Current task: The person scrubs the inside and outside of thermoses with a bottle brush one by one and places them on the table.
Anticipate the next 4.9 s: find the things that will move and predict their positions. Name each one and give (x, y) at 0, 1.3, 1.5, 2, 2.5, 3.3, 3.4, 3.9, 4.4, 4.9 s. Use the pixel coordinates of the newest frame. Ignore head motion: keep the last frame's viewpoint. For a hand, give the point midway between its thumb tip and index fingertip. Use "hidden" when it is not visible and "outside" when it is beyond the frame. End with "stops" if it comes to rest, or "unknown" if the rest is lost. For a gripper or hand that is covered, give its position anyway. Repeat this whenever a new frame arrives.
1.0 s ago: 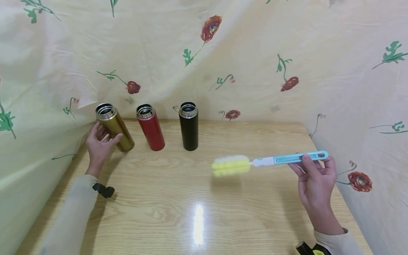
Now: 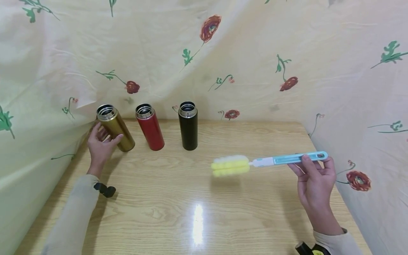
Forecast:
left hand: (120, 127) (110, 134) (117, 136) (140, 133) (150, 131) (153, 129) (153, 128) (155, 129) (155, 130) (153, 134)

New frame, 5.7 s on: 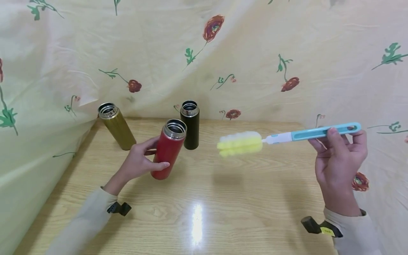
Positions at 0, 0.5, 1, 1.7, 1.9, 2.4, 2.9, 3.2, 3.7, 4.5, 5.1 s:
red thermos: (168, 150) (181, 161) (188, 168) (190, 173) (191, 174) (194, 177) (194, 179) (194, 179) (195, 175) (193, 172) (193, 170)
bottle brush with blue handle and yellow sponge: (288, 137) (292, 121) (283, 120) (278, 125) (275, 126) (268, 130) (265, 130) (261, 132) (258, 132) (248, 137) (242, 141)
left hand: (174, 150) (187, 163) (195, 168) (198, 173) (199, 174) (201, 176) (202, 178) (202, 177) (203, 173) (201, 170) (201, 169)
right hand: (342, 127) (351, 107) (340, 100) (329, 100) (327, 101) (315, 102) (310, 104) (306, 106) (302, 108) (290, 116) (280, 120)

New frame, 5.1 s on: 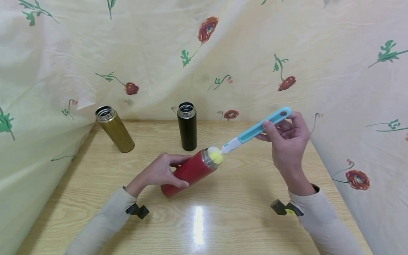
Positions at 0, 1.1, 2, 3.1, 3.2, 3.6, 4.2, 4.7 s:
bottle brush with blue handle and yellow sponge: (237, 142) (215, 154) (216, 157) (226, 151) (226, 151) (227, 151) (224, 152) (213, 157)
right hand: (275, 120) (245, 140) (248, 138) (263, 131) (263, 131) (264, 131) (262, 132) (244, 141)

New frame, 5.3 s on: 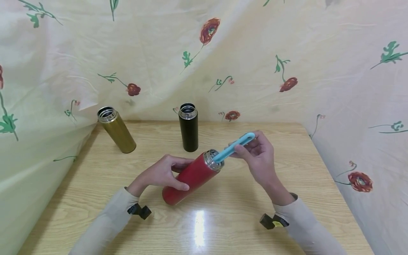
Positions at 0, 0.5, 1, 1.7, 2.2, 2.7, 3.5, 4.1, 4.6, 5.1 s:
bottle brush with blue handle and yellow sponge: (215, 159) (218, 160) (227, 154) (227, 155) (219, 159) (216, 160) (215, 162) (217, 161) (225, 157) (227, 155)
right hand: (244, 144) (252, 141) (263, 135) (263, 136) (251, 142) (244, 146) (244, 148) (251, 142) (262, 137) (264, 135)

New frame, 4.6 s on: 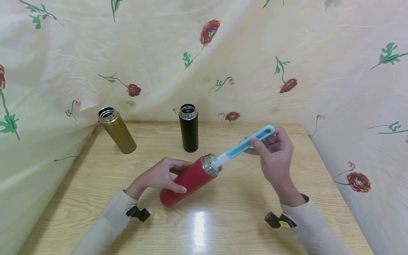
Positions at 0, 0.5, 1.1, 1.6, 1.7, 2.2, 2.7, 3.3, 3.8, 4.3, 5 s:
bottle brush with blue handle and yellow sponge: (225, 157) (228, 155) (227, 155) (219, 159) (218, 160) (213, 160) (212, 158) (213, 158) (214, 157) (215, 158) (223, 152)
right hand: (262, 137) (264, 135) (264, 134) (254, 141) (252, 142) (245, 144) (243, 145) (242, 145) (244, 143) (247, 141) (258, 133)

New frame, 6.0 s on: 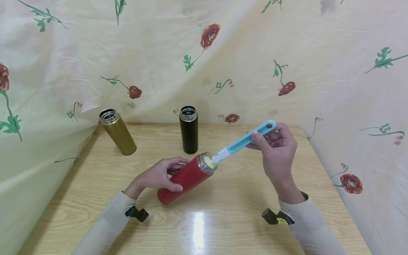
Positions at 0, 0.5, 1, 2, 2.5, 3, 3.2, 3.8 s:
bottle brush with blue handle and yellow sponge: (226, 151) (230, 150) (234, 148) (239, 147) (243, 144) (246, 143) (247, 143) (255, 140)
right hand: (263, 132) (268, 130) (274, 127) (281, 126) (288, 124) (291, 123) (294, 123) (306, 119)

